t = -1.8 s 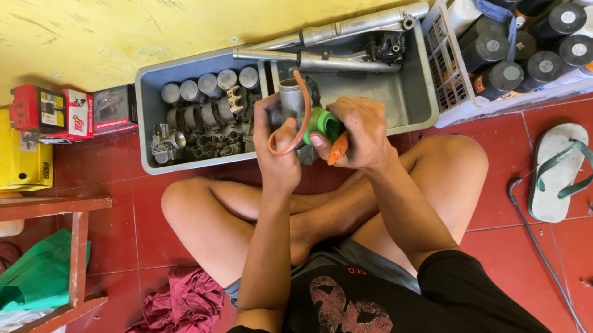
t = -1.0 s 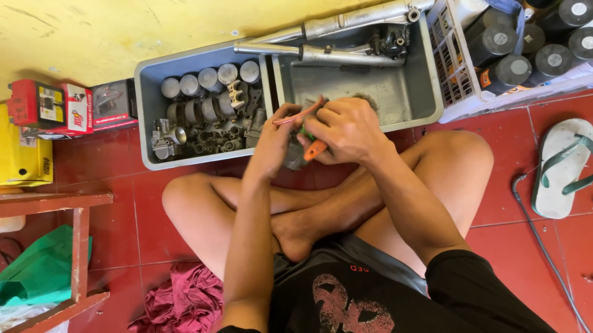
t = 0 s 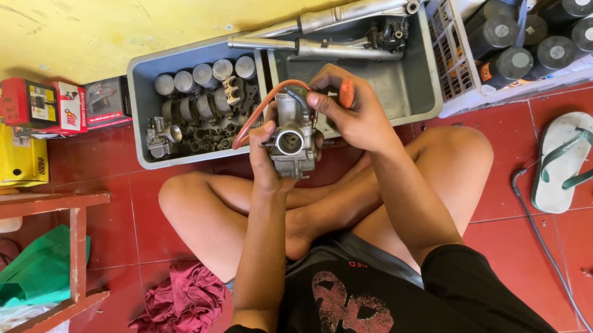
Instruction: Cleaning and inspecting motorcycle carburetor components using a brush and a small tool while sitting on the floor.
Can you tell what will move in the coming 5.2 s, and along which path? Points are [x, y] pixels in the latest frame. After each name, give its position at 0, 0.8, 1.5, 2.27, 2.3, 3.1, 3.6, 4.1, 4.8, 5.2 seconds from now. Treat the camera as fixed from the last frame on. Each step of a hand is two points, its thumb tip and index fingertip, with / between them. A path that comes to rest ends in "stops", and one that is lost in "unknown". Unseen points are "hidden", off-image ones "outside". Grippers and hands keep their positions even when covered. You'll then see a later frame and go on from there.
grey metal carburetor body: [294, 134] [301, 140] [171, 112] [294, 109] [287, 107] [261, 96] [239, 106] [238, 109] [268, 109] [267, 108]
orange-handled brush: [346, 95] [406, 75] [336, 121] [363, 126] [363, 118] [342, 117] [349, 122] [371, 119] [350, 123] [349, 124]
orange rubber hose: [264, 103] [335, 102] [299, 125] hidden hidden hidden hidden hidden hidden hidden
metal carburetor float bowl: [295, 166] hidden hidden hidden hidden [306, 120] [312, 124] [331, 120] [316, 122] [314, 124]
left hand: [269, 125]/[286, 98] [307, 137]/[294, 121] [148, 93]/[152, 95] [269, 100]/[281, 96] [266, 101]/[278, 97] [282, 126]/[216, 104] [244, 116]/[235, 108] [248, 120]/[235, 102] [288, 122]/[266, 103] [285, 121]/[267, 101]
right hand: [309, 100]/[312, 100] [368, 74]/[367, 71] [325, 116]/[326, 108] [320, 112]/[329, 123] [318, 114]/[328, 133] [297, 152]/[320, 90] [309, 139]/[339, 100] [320, 144]/[362, 92] [311, 143]/[337, 100] [310, 142]/[335, 103]

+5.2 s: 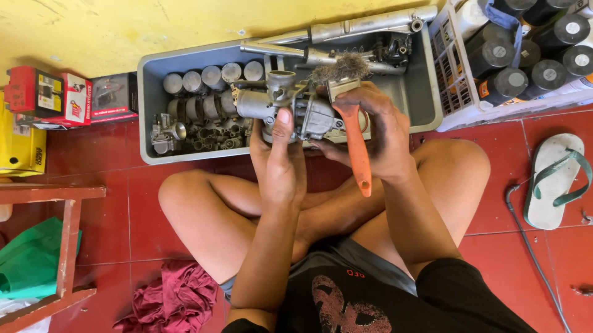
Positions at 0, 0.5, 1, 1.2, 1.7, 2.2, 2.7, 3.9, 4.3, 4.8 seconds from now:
grey metal carburetor body: [274, 103] [271, 104] [266, 102] [265, 102] [260, 103] [278, 107] [278, 106] [290, 105] [293, 105] [293, 110]
orange-handled brush: [352, 121] [347, 127] [349, 130] [347, 129] [355, 126] [390, 96] [403, 100] [416, 105] [412, 97] [413, 109]
metal carburetor float bowl: [319, 119] [315, 123] [312, 123] [311, 121] [315, 121] [350, 110] [357, 111] [366, 103] [367, 102] [367, 109]
left hand: [291, 115]/[274, 97] [292, 117]/[265, 96] [286, 113]/[261, 96] [286, 110]/[259, 93] [278, 117]/[256, 106] [303, 148]/[271, 101] [293, 143]/[269, 103] [310, 138]/[287, 104] [319, 146]/[282, 104] [322, 149]/[283, 109]
right hand: [314, 138]/[340, 99] [312, 146]/[338, 107] [314, 146]/[342, 100] [310, 144]/[345, 99] [314, 149]/[349, 97] [354, 143]/[381, 68] [360, 150]/[394, 74] [363, 143]/[414, 71] [367, 145]/[409, 68] [363, 155]/[417, 82]

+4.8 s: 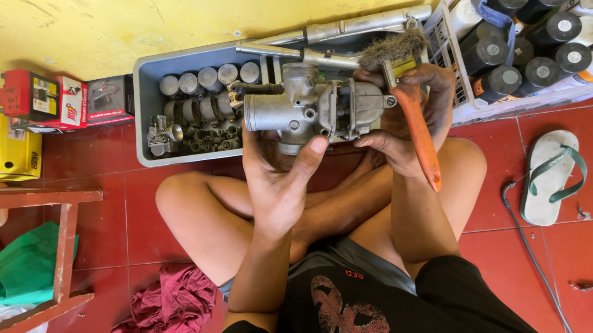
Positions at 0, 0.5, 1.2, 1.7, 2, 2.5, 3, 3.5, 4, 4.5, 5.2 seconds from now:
grey metal carburetor body: [292, 109] [292, 115] [294, 110] [270, 94] [287, 104] [298, 96] [308, 110] [312, 104] [319, 119] [297, 96] [296, 121]
orange-handled brush: [410, 107] [417, 109] [392, 114] [378, 111] [438, 96] [410, 110] [384, 125] [412, 110] [392, 111] [344, 100] [314, 123]
metal carburetor float bowl: [365, 107] [366, 107] [352, 110] [314, 104] [320, 121] [318, 130] [310, 133] [303, 135] [309, 144] [295, 116] [297, 141]
left hand: [321, 147]/[282, 108] [319, 152]/[275, 112] [323, 144]/[280, 101] [309, 127]/[253, 86] [321, 137]/[259, 88] [322, 139]/[266, 88] [332, 141]/[290, 89] [331, 143]/[289, 89] [336, 154]/[302, 104] [275, 106]/[277, 91] [296, 134]/[306, 109]
right hand: [362, 154]/[414, 80] [363, 150]/[421, 84] [345, 151]/[395, 91] [342, 120]/[372, 79] [437, 93]/[411, 69] [382, 111]/[397, 76] [346, 128]/[346, 106] [384, 117]/[387, 86] [361, 124]/[357, 102] [321, 97]/[317, 91] [305, 128]/[301, 115]

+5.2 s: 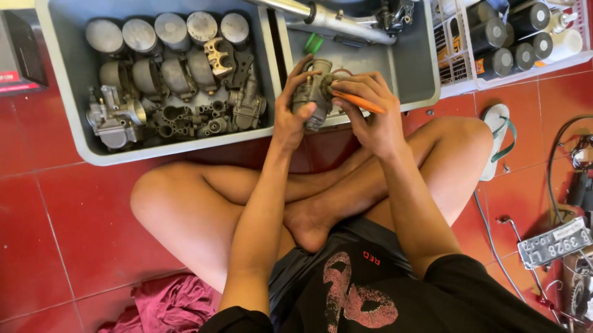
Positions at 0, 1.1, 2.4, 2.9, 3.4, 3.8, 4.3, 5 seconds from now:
grey metal carburetor body: [313, 91] [325, 99] [321, 96] [329, 101] [338, 102] [330, 114] [326, 111] [324, 106]
orange-handled brush: [350, 98] [377, 92] [351, 128] [354, 110] [396, 76] [365, 92] [344, 98] [357, 73]
metal carburetor float bowl: [313, 117] [325, 124] hidden hidden [337, 126] [318, 133] [313, 126] [311, 126]
left hand: [318, 108]/[323, 75] [335, 118]/[333, 85] [301, 89]/[308, 91] [317, 94]/[323, 96] [332, 101]/[329, 96] [315, 101]/[324, 103] [310, 91]/[316, 96] [303, 89]/[312, 95]
right hand: [333, 102]/[334, 87] [376, 93]/[368, 90] [333, 120]/[331, 118] [339, 107]/[340, 101] [387, 96]/[374, 85] [343, 117]/[339, 81] [346, 105]/[351, 80] [337, 79]/[329, 80]

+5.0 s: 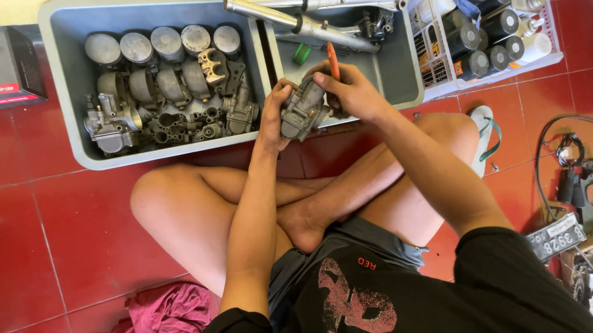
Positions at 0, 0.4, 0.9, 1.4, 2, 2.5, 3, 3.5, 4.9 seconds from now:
grey metal carburetor body: [307, 105] [309, 105] [308, 107] [312, 113] [305, 98] [308, 100] [300, 94] [306, 94] [304, 101]
orange-handled brush: [335, 71] [341, 69] [340, 77] [346, 87] [388, 110] [336, 140] [352, 123] [331, 140] [375, 109]
metal carburetor float bowl: [296, 124] [297, 124] [296, 124] [299, 130] [301, 121] [299, 120] [298, 120] [307, 127] [302, 125]
left hand: [286, 89]/[295, 95] [288, 90]/[299, 93] [288, 87]/[299, 93] [297, 94]/[304, 99] [287, 81]/[296, 84] [299, 94]/[302, 94] [274, 84]/[284, 86] [289, 87]/[297, 91] [287, 85]/[299, 87]
right hand: [316, 77]/[310, 80] [321, 74]/[313, 77] [313, 82]/[306, 76] [322, 86]/[314, 87] [375, 95]/[368, 101] [322, 124]/[312, 119] [332, 129]/[332, 117] [315, 120]/[307, 115] [348, 113]/[355, 102]

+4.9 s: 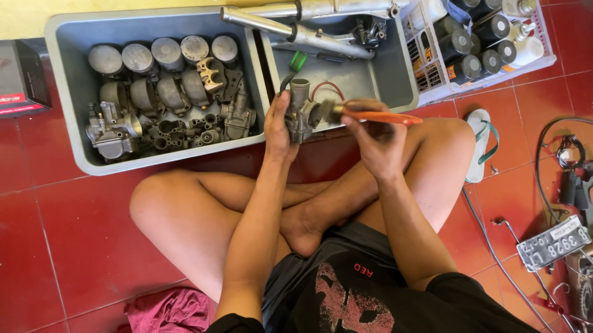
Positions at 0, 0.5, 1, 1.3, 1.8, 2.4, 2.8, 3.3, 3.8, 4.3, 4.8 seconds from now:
grey metal carburetor body: [300, 109] [309, 112] [313, 111] [313, 116] [315, 117] [313, 113] [315, 112] [296, 109] [309, 119] [304, 121] [284, 114]
orange-handled brush: [366, 115] [352, 118] [337, 149] [339, 129] [343, 115] [335, 92] [340, 86] [363, 104] [364, 91] [360, 114] [320, 162]
metal carburetor float bowl: [298, 132] hidden hidden hidden hidden hidden hidden [290, 131] [303, 143] [308, 147] [293, 136]
left hand: [283, 94]/[295, 96] [305, 101]/[302, 98] [308, 99]/[306, 101] [323, 102]/[316, 103] [325, 103]/[316, 104] [326, 102]/[315, 103] [328, 102]/[314, 105] [272, 90]/[289, 90] [283, 98]/[305, 100] [271, 97]/[299, 98] [255, 101]/[274, 101]
right hand: [341, 119]/[347, 108] [331, 114]/[331, 111] [323, 135]/[321, 129] [333, 128]/[325, 126] [332, 122]/[337, 122] [329, 117]/[340, 114] [332, 112]/[344, 106] [338, 109]/[343, 98] [338, 106]/[343, 95] [324, 114]/[340, 114] [297, 154]/[302, 146]

